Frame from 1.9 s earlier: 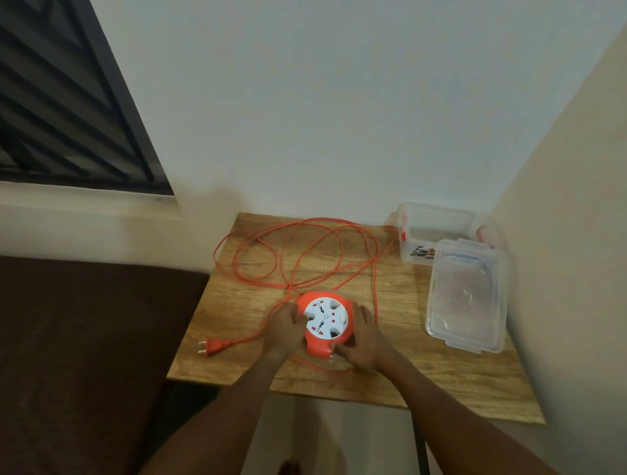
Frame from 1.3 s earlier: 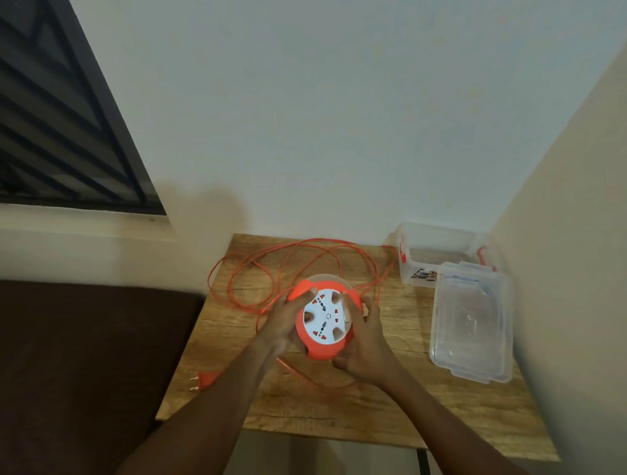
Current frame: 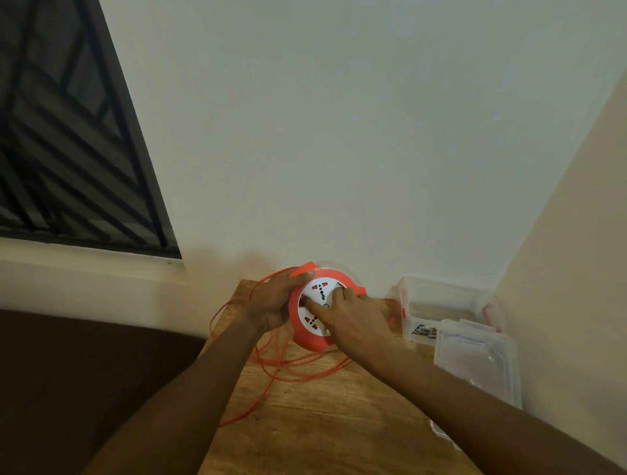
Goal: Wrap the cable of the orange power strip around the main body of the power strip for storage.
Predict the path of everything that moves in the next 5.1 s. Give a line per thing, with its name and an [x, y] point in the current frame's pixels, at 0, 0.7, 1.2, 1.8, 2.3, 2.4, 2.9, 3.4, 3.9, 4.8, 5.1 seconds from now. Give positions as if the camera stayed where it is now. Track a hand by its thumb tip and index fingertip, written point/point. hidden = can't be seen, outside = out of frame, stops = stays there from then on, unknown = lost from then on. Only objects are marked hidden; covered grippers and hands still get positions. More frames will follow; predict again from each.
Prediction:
orange power strip reel with cable: [326, 306] [324, 278] [323, 316] [324, 308] [321, 297] [325, 295] [332, 285] [332, 285] [317, 280] [326, 293] [321, 288]
left hand: [310, 275]/[318, 275] [305, 247]/[312, 251] [310, 280]/[318, 285] [304, 273]/[312, 280] [312, 257]/[318, 266] [311, 256]/[318, 262] [306, 250]/[316, 252] [317, 243]/[321, 259] [306, 233]/[311, 249] [317, 251]/[315, 271] [308, 245]/[314, 263]
right hand: [328, 333]/[309, 296] [323, 298]/[305, 264] [313, 328]/[313, 290] [314, 312]/[324, 299] [330, 326]/[305, 291] [331, 322]/[311, 284] [330, 301]/[315, 263] [313, 281]/[333, 257] [331, 300]/[319, 282] [310, 301]/[330, 279] [325, 306]/[329, 288]

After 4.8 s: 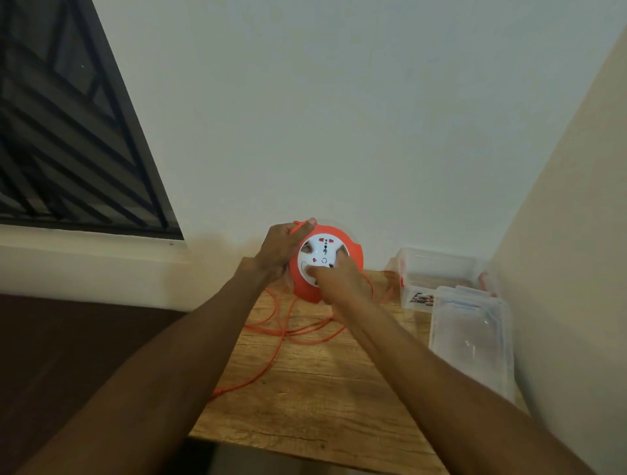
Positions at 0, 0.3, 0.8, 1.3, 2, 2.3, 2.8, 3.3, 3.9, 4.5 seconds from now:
orange power strip reel with cable: [324, 261] [320, 256] [320, 272] [317, 272] [312, 263] [315, 269] [321, 257] [315, 266] [312, 276] [307, 268]
right hand: [309, 270]/[328, 248] [324, 274]/[328, 256] [328, 284]/[293, 277] [330, 281]/[295, 276] [334, 279]/[314, 263] [334, 285]/[305, 284] [307, 261]/[312, 228] [321, 285]/[310, 261] [329, 284]/[295, 283] [321, 285]/[284, 283]

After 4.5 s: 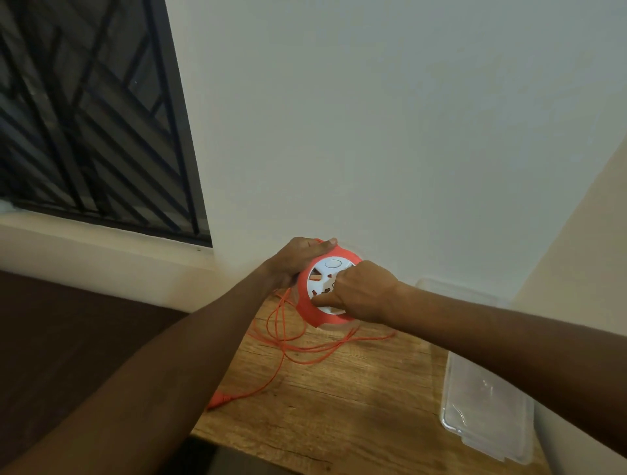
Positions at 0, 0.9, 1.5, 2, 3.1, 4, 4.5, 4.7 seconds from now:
orange power strip reel with cable: [332, 285] [336, 282] [346, 274] [340, 287] [347, 274] [341, 281] [349, 277] [350, 287]
left hand: [334, 243]/[335, 259] [338, 238]/[341, 253] [338, 232]/[343, 245] [346, 242]/[343, 261] [342, 231]/[339, 251] [342, 237]/[345, 251] [345, 233]/[348, 245] [348, 246]/[350, 260]
right hand: [345, 302]/[310, 296] [353, 295]/[318, 284] [338, 289]/[332, 250] [364, 296]/[331, 298] [339, 281]/[350, 246] [358, 295]/[321, 274] [335, 284]/[342, 248] [341, 290]/[365, 269]

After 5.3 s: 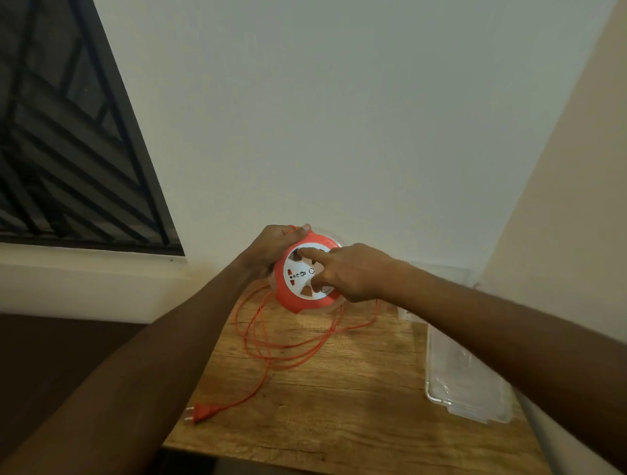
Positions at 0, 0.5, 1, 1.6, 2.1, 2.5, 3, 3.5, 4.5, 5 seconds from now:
orange power strip reel with cable: [311, 270] [320, 281] [316, 260] [315, 269] [316, 269] [320, 261] [315, 266] [319, 272] [316, 258] [315, 260]
left hand: [307, 228]/[312, 242] [323, 234]/[325, 251] [303, 217]/[310, 230] [310, 224]/[314, 238] [310, 225]/[316, 237] [307, 219]/[313, 233] [309, 224]/[314, 238] [320, 225]/[322, 240] [308, 214]/[315, 228] [309, 214]/[315, 227]
right hand: [339, 284]/[311, 282] [340, 291]/[307, 295] [304, 262]/[313, 237] [335, 283]/[296, 278] [328, 283]/[294, 265] [305, 264]/[322, 253] [335, 286]/[318, 277] [330, 286]/[298, 276] [334, 271]/[304, 271] [328, 269]/[294, 254]

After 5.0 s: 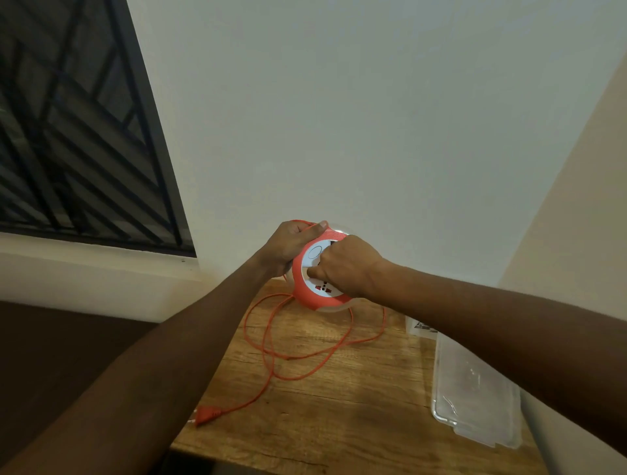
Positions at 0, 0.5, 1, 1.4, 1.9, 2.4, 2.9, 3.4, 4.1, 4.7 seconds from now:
orange power strip reel with cable: [326, 268] [326, 262] [327, 265] [327, 267] [328, 267] [331, 270] [328, 265] [328, 256] [329, 269] [329, 268]
right hand: [339, 278]/[305, 261] [315, 273]/[322, 233] [351, 279]/[310, 270] [334, 278]/[309, 255] [316, 285]/[328, 241] [352, 279]/[317, 277] [348, 279]/[309, 265] [317, 251]/[324, 237] [350, 277]/[319, 280] [343, 275]/[312, 258]

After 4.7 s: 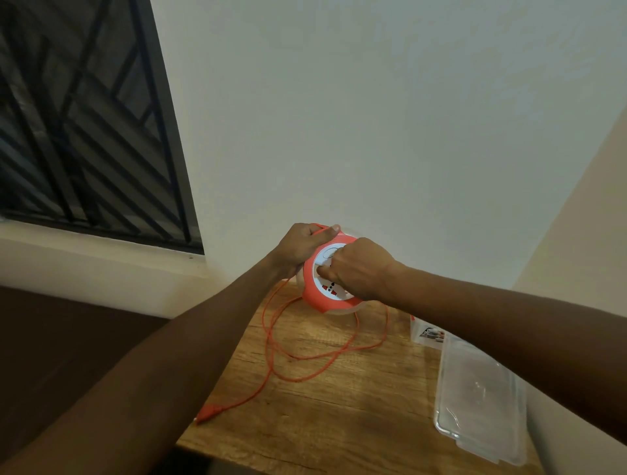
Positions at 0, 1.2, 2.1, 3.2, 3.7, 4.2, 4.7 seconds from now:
orange power strip reel with cable: [337, 271] [334, 263] [338, 260] stops
left hand: [333, 225]/[338, 238] [326, 220]/[330, 233] [332, 215]/[336, 227] [327, 216]/[332, 226] [331, 212]/[335, 225] stops
right hand: [351, 279]/[320, 261] [358, 272]/[320, 267] [323, 267]/[333, 232] [356, 274]/[321, 245] [330, 265]/[330, 233] [346, 272]/[340, 240] [365, 275]/[322, 248]

